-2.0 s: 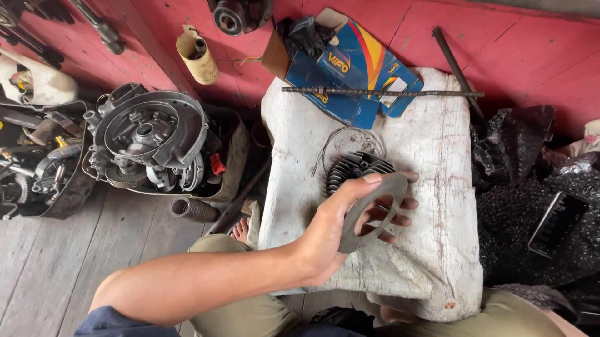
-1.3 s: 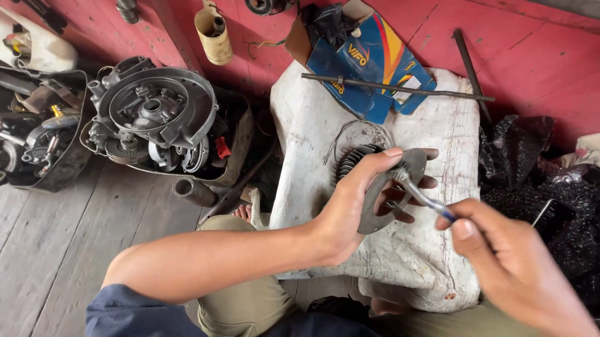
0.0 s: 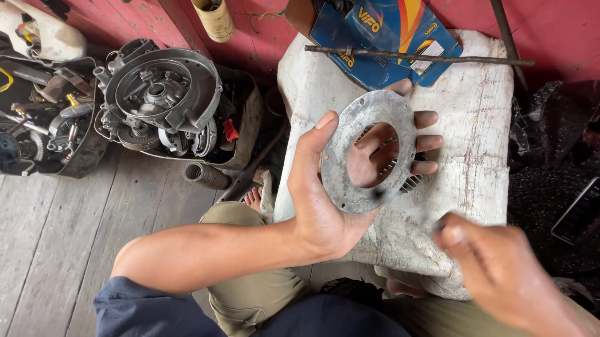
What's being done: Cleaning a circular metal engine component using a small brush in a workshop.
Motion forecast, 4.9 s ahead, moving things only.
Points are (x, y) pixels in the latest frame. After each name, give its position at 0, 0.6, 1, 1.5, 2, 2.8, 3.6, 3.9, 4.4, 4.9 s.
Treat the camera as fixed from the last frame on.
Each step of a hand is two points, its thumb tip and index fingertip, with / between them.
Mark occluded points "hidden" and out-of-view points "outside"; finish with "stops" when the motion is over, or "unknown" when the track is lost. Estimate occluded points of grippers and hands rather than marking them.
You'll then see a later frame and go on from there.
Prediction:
flat grey metal ring plate: (369, 152) (371, 150) (369, 150) (373, 150) (377, 149) (394, 164) (398, 170) (411, 192) stops
toothbrush with dark bristles: (424, 219) (426, 213) (436, 195) (409, 221) (413, 217) (403, 227) (403, 223) (441, 195) (435, 198) (417, 223)
left hand: (331, 115)/(407, 87) (333, 115)/(412, 87) (333, 115)/(409, 90) (342, 110)/(422, 95) (350, 109)/(423, 98) (373, 122)/(440, 121) (382, 132)/(445, 129) (407, 148)/(457, 160) (405, 146)/(457, 160) (412, 148)/(464, 159)
right hand: (446, 234)/(443, 259) (448, 233)/(446, 255) (453, 224)/(452, 250) (430, 234)/(438, 256) (438, 231)/(450, 255) (433, 237)/(450, 258) (435, 234)/(445, 257) (459, 221)/(456, 246) (460, 226)/(460, 246) (453, 235)/(454, 250)

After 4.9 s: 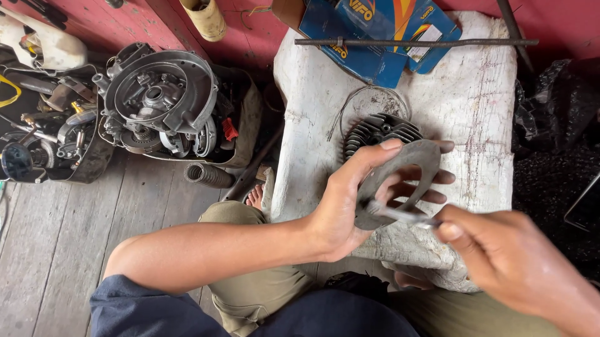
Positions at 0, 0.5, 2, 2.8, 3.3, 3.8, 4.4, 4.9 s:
flat grey metal ring plate: (397, 184) (402, 190) (367, 148) (363, 152) (371, 149) (376, 149) (369, 147) (372, 156)
toothbrush with dark bristles: (411, 217) (399, 232) (428, 200) (410, 212) (438, 191) (401, 228) (408, 219) (404, 220)
left hand: (393, 143)/(451, 151) (401, 149)/(456, 159) (336, 109)/(413, 100) (325, 114)/(401, 98) (336, 108)/(414, 100) (343, 105)/(417, 100) (334, 107)/(411, 94) (348, 121)/(418, 108)
right hand: (447, 228)/(449, 244) (443, 241)/(446, 250) (462, 215)/(458, 235) (451, 219)/(465, 241) (470, 216)/(465, 233) (445, 238)/(454, 252) (447, 231)/(457, 251) (441, 231)/(440, 245)

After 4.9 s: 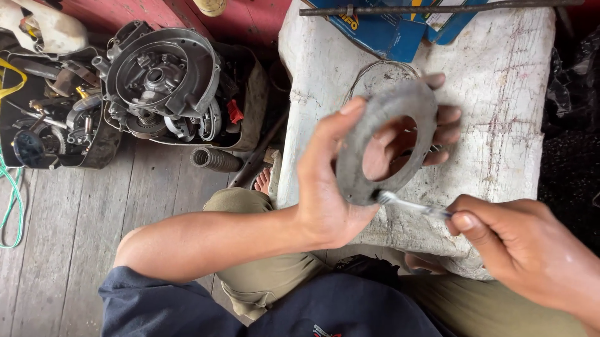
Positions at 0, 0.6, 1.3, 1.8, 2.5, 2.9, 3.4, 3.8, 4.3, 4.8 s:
flat grey metal ring plate: (386, 143) (422, 192) (415, 176) (417, 183) (410, 190) stops
toothbrush with dark bristles: (419, 208) (483, 156) (480, 154) (406, 228) (451, 177) (438, 188) (431, 198) (452, 171) (409, 231) (447, 176)
left hand: (359, 104)/(441, 85) (416, 148)/(480, 153) (402, 132)/(472, 125) (409, 146)/(475, 137) (407, 140)/(472, 142) (409, 135)/(470, 142) (411, 130)/(474, 143) (411, 131)/(476, 144) (411, 135)/(477, 148) (408, 133)/(473, 143)
right hand: (460, 220)/(458, 235) (522, 183)/(499, 204) (499, 194)/(486, 219) (457, 232)/(457, 240) (480, 208)/(466, 223) (472, 211)/(468, 228) (469, 216)/(468, 235) (483, 199)/(470, 221) (459, 230)/(462, 245) (480, 205)/(472, 226)

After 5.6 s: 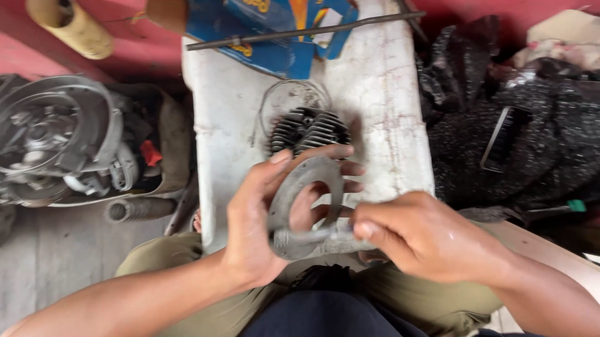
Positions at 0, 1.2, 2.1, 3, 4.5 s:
flat grey metal ring plate: (307, 206) (303, 207) (304, 202) (308, 202) (294, 196)
toothbrush with dark bristles: (323, 234) (340, 194) (344, 181) (348, 181) (334, 229)
left hand: (283, 152)/(351, 152) (284, 149)/(351, 151) (284, 148)/(347, 145) (290, 146)/(351, 145) (263, 140)/(339, 132)
right hand: (360, 222)/(374, 237) (368, 206)/(368, 227) (375, 196)/(372, 221) (378, 196)/(378, 220) (365, 229)/(367, 245)

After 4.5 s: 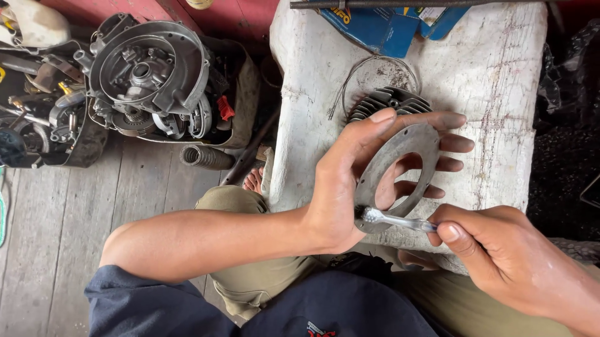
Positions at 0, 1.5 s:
left hand: (385, 111)/(464, 120) (372, 107)/(446, 110)

